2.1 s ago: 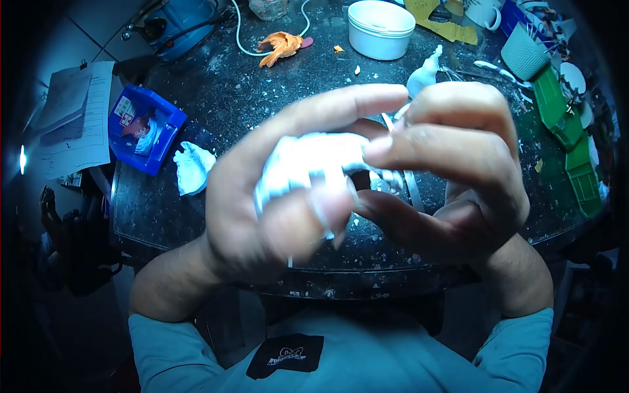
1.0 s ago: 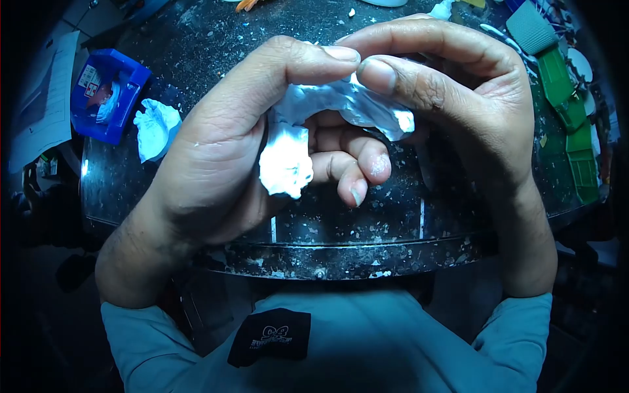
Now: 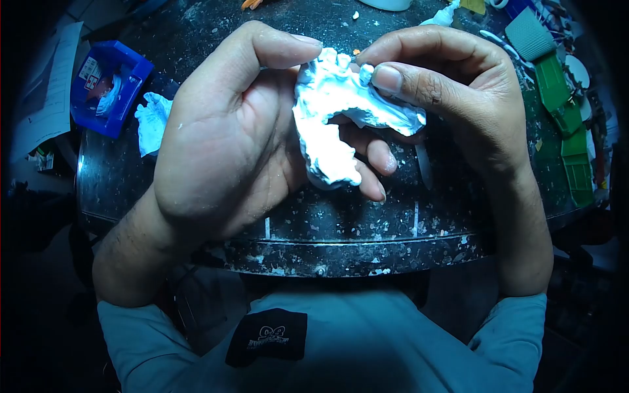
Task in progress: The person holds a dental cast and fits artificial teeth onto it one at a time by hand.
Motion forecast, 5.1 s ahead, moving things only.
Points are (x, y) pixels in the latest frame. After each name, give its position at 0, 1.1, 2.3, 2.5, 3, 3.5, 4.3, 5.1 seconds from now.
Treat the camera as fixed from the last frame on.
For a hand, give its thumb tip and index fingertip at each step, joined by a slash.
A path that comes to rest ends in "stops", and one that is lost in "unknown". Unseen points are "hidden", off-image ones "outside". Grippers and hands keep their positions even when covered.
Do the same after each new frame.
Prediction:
white horseshoe-shaped dental cast: (332, 96) (328, 103) (335, 90) (334, 87) (336, 91) (334, 92) (333, 95) (315, 59)
small artificial tooth: (367, 73) (363, 75) (367, 69) (368, 66) (370, 67) (369, 69) hidden (401, 41)
left hand: (300, 40)/(393, 67) (301, 90)/(343, 69) (293, 80)/(338, 49) (301, 80)/(342, 47) (318, 86)/(360, 45) (321, 86)/(361, 36) (306, 114)/(366, 51) (339, 75)/(361, 45)
right hand: (386, 77)/(375, 57) (384, 94)/(374, 55) (382, 87)/(375, 47) (387, 88)/(379, 47) stops

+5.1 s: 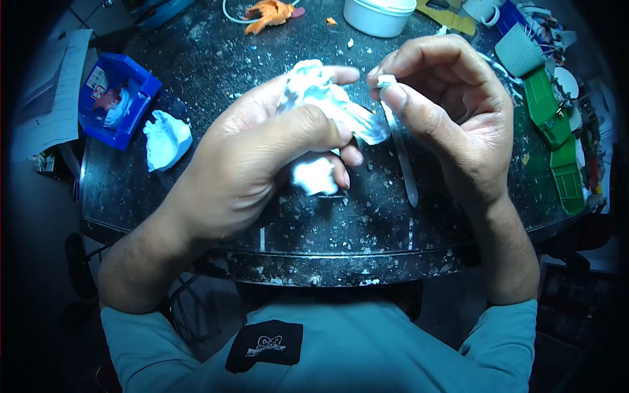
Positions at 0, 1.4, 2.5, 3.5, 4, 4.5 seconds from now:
white horseshoe-shaped dental cast: (313, 95) (343, 88) (338, 112) (343, 114) (338, 96) (313, 101)
small artificial tooth: (386, 81) hidden (387, 114) hidden hidden hidden
left hand: (332, 113)/(353, 80) (371, 149)/outside (348, 167)/(356, 3) (333, 159)/outside (352, 152)/outside (289, 57)/(357, 74)
right hand: (393, 102)/(393, 70) (408, 117)/(405, 77) (407, 140)/(421, 97) (407, 135)/(397, 94) (401, 128)/(385, 90) (433, 83)/(426, 59)

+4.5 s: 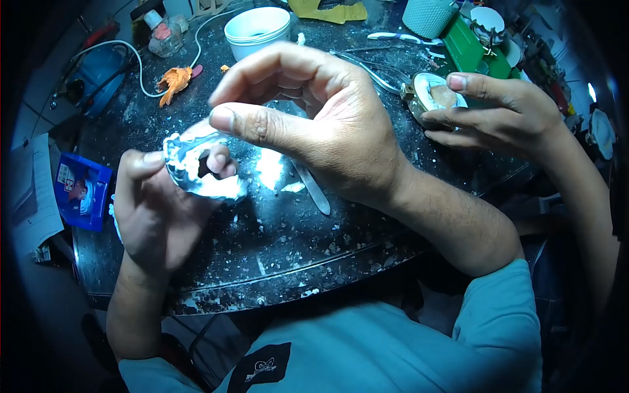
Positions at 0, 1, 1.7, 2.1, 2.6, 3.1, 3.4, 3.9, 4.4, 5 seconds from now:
white horseshoe-shaped dental cast: (185, 167) (206, 203) (203, 204) (207, 203) (207, 202) (210, 203) (194, 193) (171, 185) (178, 186) (190, 200)
left hand: (154, 147)/(217, 127) (169, 161)/(234, 162) (169, 160)/(228, 161) (182, 165)/(241, 171) (177, 167)/(242, 160) (172, 167)/(237, 161) (176, 154)/(234, 155) (152, 166)/(202, 124) (158, 152)/(217, 128) (170, 164)/(223, 142)
right hand: (224, 126)/(228, 102) (225, 180)/(211, 162) (222, 184)/(206, 155) (223, 184)/(207, 155) (220, 182)/(205, 168) (226, 179)/(208, 165) (230, 158)/(214, 143) (227, 190)/(226, 166) (239, 197)/(226, 179) (233, 165)/(207, 151)

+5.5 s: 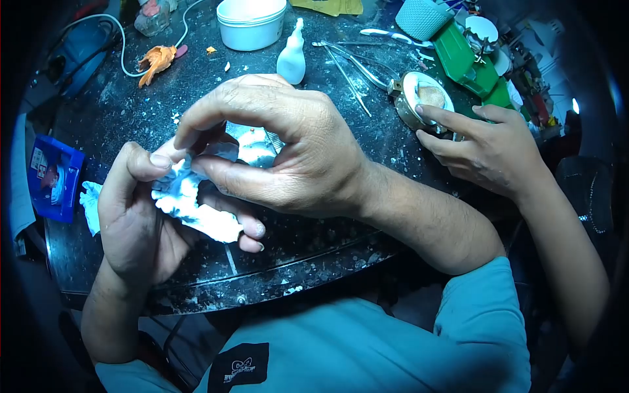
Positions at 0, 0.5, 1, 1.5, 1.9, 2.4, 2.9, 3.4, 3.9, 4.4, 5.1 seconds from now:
white horseshoe-shaped dental cast: (180, 195) (183, 196) (184, 194) (188, 194) (187, 198) (181, 195) (181, 195) (181, 197) (169, 184) (130, 192) (178, 194)
left hand: (150, 156)/(209, 148) (156, 151)/(225, 142) (160, 153)/(241, 160) (163, 154)/(239, 161) (163, 153)/(238, 162) (160, 151)/(232, 165) (159, 148)/(230, 163) (159, 150)/(229, 165) (151, 148)/(221, 146) (110, 165)/(162, 127) (142, 146)/(225, 137)
right hand: (206, 168)/(197, 151) (206, 170)/(199, 156) (210, 172)/(195, 154) (206, 173)/(193, 151) (202, 173)/(191, 156) (200, 168)/(191, 158) (200, 170)/(190, 156) (201, 168)/(189, 154) (214, 152)/(196, 124) (216, 172)/(192, 153) (208, 171)/(185, 159)

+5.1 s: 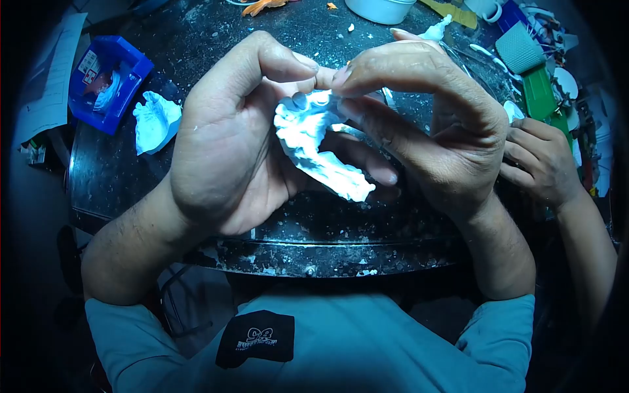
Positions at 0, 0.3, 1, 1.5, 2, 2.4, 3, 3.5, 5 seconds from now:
white horseshoe-shaped dental cast: (303, 131) (308, 130) (314, 135) (318, 130) (316, 131) (314, 129) (311, 123) stops
left hand: (283, 57)/(376, 92) (283, 69)/(383, 98) (309, 79)/(386, 97) (298, 63)/(382, 90) (294, 72)/(367, 90) (300, 78)/(372, 90) (298, 71)/(381, 101) (297, 68)/(378, 100) (288, 68)/(377, 84)
right hand: (363, 118)/(352, 93) (361, 119)/(353, 93) (359, 113)/(357, 79) (354, 117)/(364, 54) (350, 115)/(360, 52) (351, 112)/(360, 54) (344, 110)/(352, 57) stops

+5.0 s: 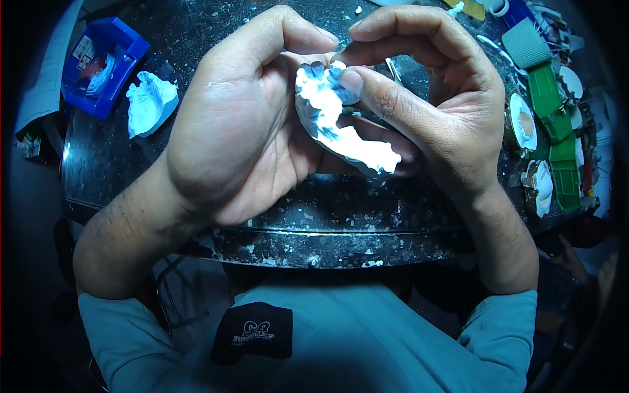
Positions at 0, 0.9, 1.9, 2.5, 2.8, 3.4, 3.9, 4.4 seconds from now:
left hand: (295, 40)/(389, 62) (306, 44)/(385, 72) (312, 35)/(401, 96) (310, 36)/(401, 94) (304, 39)/(396, 96) (303, 41)/(393, 98) (303, 46)/(388, 93) (308, 45)/(385, 86)
right hand: (358, 86)/(362, 33) (367, 85)/(367, 37) (354, 84)/(357, 39) (352, 83)/(353, 36) (355, 77)/(353, 31) (347, 84)/(349, 32) (348, 84)/(349, 35) (359, 84)/(356, 37)

